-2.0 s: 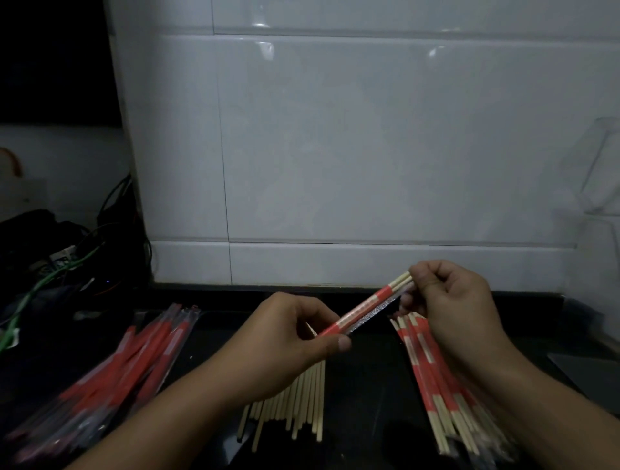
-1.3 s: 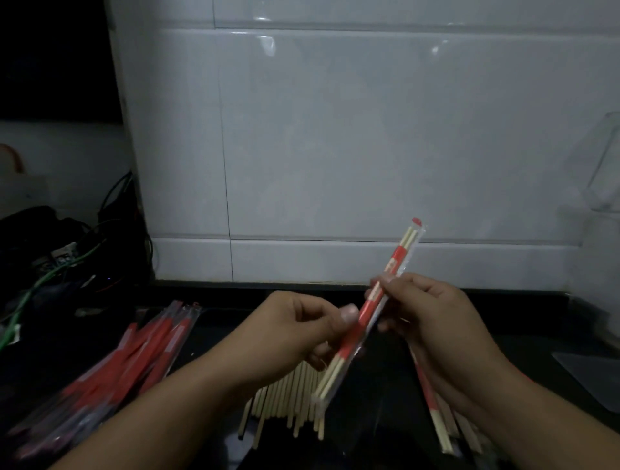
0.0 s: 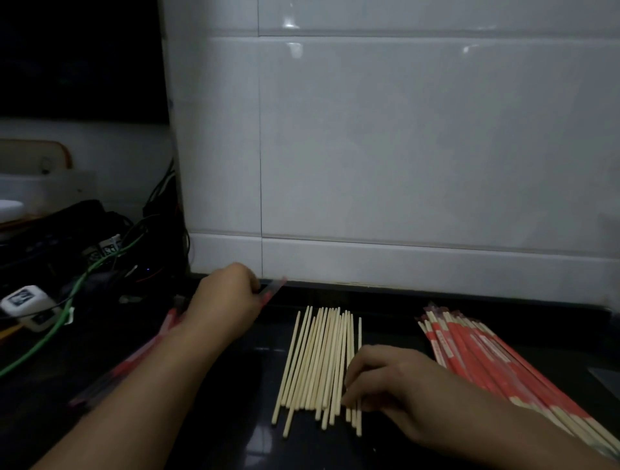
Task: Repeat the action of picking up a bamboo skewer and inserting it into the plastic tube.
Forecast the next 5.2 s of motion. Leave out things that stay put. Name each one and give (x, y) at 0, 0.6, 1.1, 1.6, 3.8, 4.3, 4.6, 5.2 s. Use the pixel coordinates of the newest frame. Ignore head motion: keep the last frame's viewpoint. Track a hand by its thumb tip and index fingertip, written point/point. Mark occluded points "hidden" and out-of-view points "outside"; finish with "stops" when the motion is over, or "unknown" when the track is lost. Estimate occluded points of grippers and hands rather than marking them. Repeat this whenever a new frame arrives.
red and clear plastic sleeve: (260, 298) (312, 281) (337, 291) (342, 294) (336, 287) (351, 294) (355, 297) (357, 299)
bamboo skewer: (359, 373) (346, 373) (436, 267) (434, 272) (343, 288) hidden hidden hidden
bamboo skewer: hidden hidden (345, 399) (345, 399) (345, 374) (442, 268) stops
left hand: (278, 284)/(257, 305) (321, 275)/(319, 282) (337, 285)/(338, 295) (344, 287)/(340, 306) (341, 283)/(341, 301) (351, 297)/(352, 307) (358, 301)/(355, 309) (361, 304)/(358, 310)
right hand: (362, 401)/(340, 406) (330, 452)/(312, 445) (506, 240)/(506, 231) (513, 246)/(511, 240) outside (542, 229)/(545, 223) (522, 245)/(528, 239) (521, 245)/(526, 239)

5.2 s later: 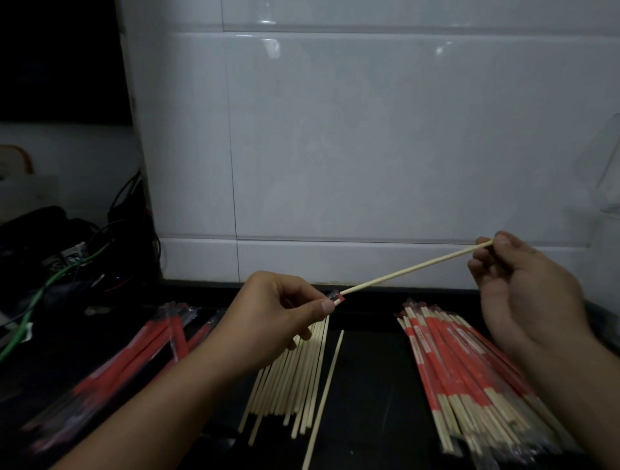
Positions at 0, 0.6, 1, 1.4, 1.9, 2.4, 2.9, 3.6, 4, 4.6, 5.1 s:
red and clear plastic sleeve: (330, 298) (332, 303) (333, 303) (333, 303) (338, 307) (351, 321) (328, 352) (362, 350) (449, 373) hidden hidden
red and clear plastic sleeve: hidden hidden hidden hidden hidden hidden hidden hidden hidden (243, 318) (264, 260)
bamboo skewer: (418, 266) (408, 272) (413, 271) (413, 271) (350, 301) (357, 321) hidden hidden hidden hidden hidden
left hand: (334, 303)/(332, 310) (335, 303)/(331, 313) (332, 305)/(332, 314) (331, 305)/(331, 312) (339, 307)/(339, 314) (355, 322)/(353, 327) (355, 329)/(353, 332) (367, 308)/(365, 328) (247, 317)/(235, 314) (228, 318)/(235, 307) (266, 259)/(267, 264)
right hand: (489, 237)/(494, 232) (480, 240)/(483, 234) (488, 237)/(491, 231) (489, 239)/(491, 231) (404, 266)/(397, 267) (363, 314)/(354, 321) (395, 274)/(380, 292) (378, 290)/(363, 307) (415, 322)/(423, 322) (338, 394)/(310, 395) (307, 451)/(293, 459)

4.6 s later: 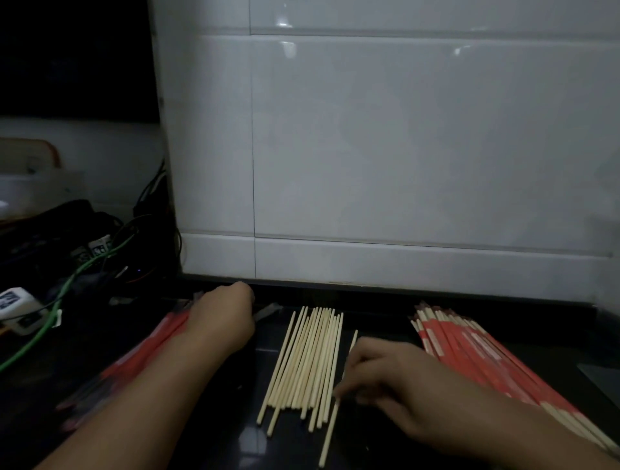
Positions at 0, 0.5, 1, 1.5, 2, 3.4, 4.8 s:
red and clear plastic sleeve: (260, 314) (284, 258) (257, 280) (311, 267) (254, 313) (352, 308) (348, 306)
bamboo skewer: (339, 397) (336, 395) (423, 303) (378, 299) (410, 311) (447, 276) (446, 277)
left hand: (246, 313)/(252, 303) (287, 257)/(287, 262) (223, 226)/(229, 226) (255, 231)/(220, 221) (350, 309)/(358, 302) (350, 309)/(353, 310) (343, 304)/(347, 313)
right hand: (355, 392)/(327, 391) (325, 445)/(311, 451) (393, 295)/(390, 278) (362, 319)/(364, 332) (372, 313)/(370, 298) (505, 240)/(485, 240) (503, 241)/(485, 241)

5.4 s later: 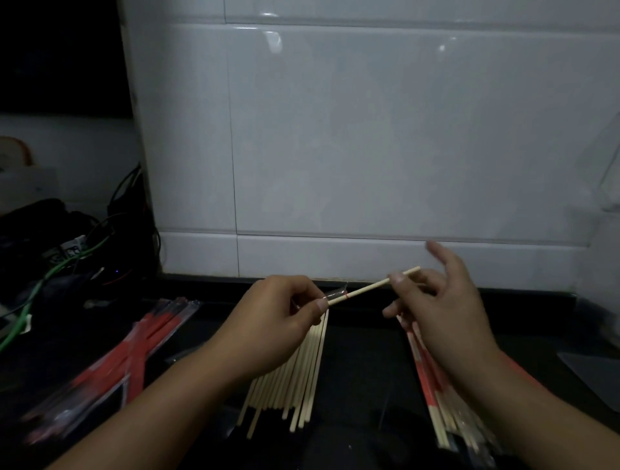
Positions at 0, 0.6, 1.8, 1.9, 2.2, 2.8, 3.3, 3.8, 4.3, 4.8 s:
red and clear plastic sleeve: (329, 298) (315, 288) (317, 290) (318, 290) (328, 291) (327, 292) (331, 294) (332, 307) (337, 313) (336, 314)
bamboo skewer: (349, 296) (322, 288) (323, 290) (324, 291) (333, 293) (332, 296) hidden hidden hidden hidden
bamboo skewer: hidden (313, 365) (326, 327) (368, 289) (428, 262) (423, 260) (415, 264) (339, 302) hidden hidden
left hand: (328, 297)/(331, 307) (312, 288)/(316, 301) (314, 291)/(318, 303) (315, 291)/(317, 303) (323, 295)/(326, 305) (324, 297)/(327, 307) (326, 297)/(331, 306) (336, 305)/(339, 313) (347, 317)/(349, 316) (339, 320)/(339, 325)
right hand: (395, 274)/(418, 240) (317, 405)/(298, 400) (331, 331)/(314, 333) (409, 260)/(411, 262) (508, 231)/(499, 223) (506, 237)/(495, 227) (493, 236)/(486, 226) (344, 331)/(331, 286) (382, 292)/(377, 300) (405, 270)/(397, 284)

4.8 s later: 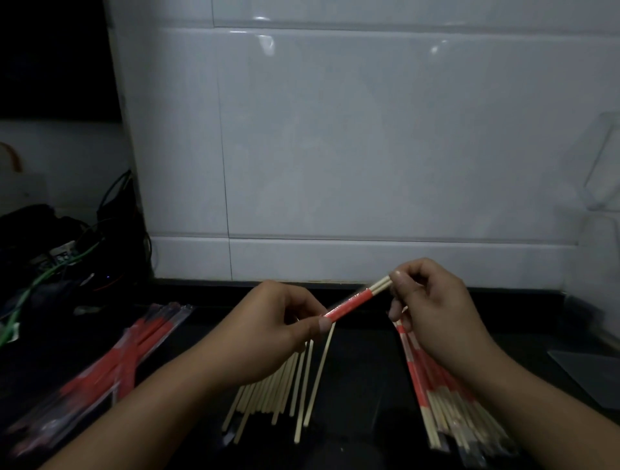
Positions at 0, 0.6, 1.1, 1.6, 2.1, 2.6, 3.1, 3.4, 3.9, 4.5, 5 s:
red and clear plastic sleeve: (327, 317) (332, 311) (458, 342) hidden hidden hidden hidden hidden hidden hidden hidden
bunch of empty red plastic sleeves: (108, 368) (108, 368) (108, 368) (108, 368) (149, 384) (180, 396) (205, 384) (208, 383) (217, 389) (210, 379) (215, 353)
left hand: (330, 323)/(330, 328) (331, 310)/(335, 316) (287, 280)/(290, 286) (207, 324)/(200, 316) (202, 312)/(197, 302) (222, 315)/(211, 324) (240, 302)/(235, 310) (237, 305)/(208, 314) (269, 351)/(244, 344) (266, 308)/(261, 330) (317, 363)/(316, 364)
right hand: (396, 271)/(388, 285) (402, 254)/(381, 266) (417, 294)/(417, 301) (361, 339)/(343, 325) (332, 389)/(308, 395) (338, 390)/(316, 401) (328, 392)/(316, 405) (333, 391)/(309, 401) (334, 390)/(310, 401) (324, 395)/(312, 401) (323, 399)/(306, 402)

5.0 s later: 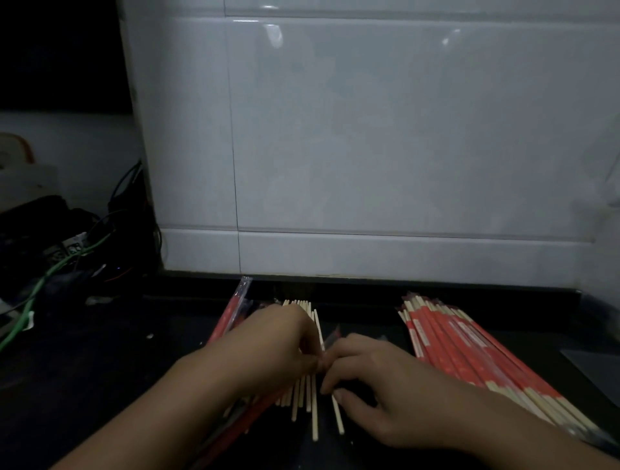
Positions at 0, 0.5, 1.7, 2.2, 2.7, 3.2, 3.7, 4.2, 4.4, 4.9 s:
red and clear plastic sleeve: hidden (221, 335) (331, 299) (332, 303) (335, 310) (331, 303) (332, 308) (328, 302) (319, 298) (313, 292)
bamboo skewer: (328, 372) (328, 372) (427, 262) (425, 262) (420, 266) (425, 264) (417, 268) (338, 302) (323, 297) (318, 292)
bunch of empty red plastic sleeves: (228, 344) (226, 362) (215, 390) stops
left hand: (326, 357)/(326, 357) (235, 310)/(233, 318) (328, 299)/(321, 318) (330, 303)/(325, 325) (333, 307)/(326, 329) (325, 305)/(334, 313) (337, 310)/(334, 326) (333, 304)/(329, 315) (326, 301)/(322, 309) (317, 291)/(311, 300)
right hand: (333, 392)/(316, 395) (342, 387)/(318, 396) (475, 233)/(502, 202) (471, 233)/(499, 201) (462, 237)/(488, 204) (470, 238)/(497, 207) (461, 238)/(488, 207) (348, 328)/(335, 288) (336, 353)/(325, 299) (315, 423)/(303, 422)

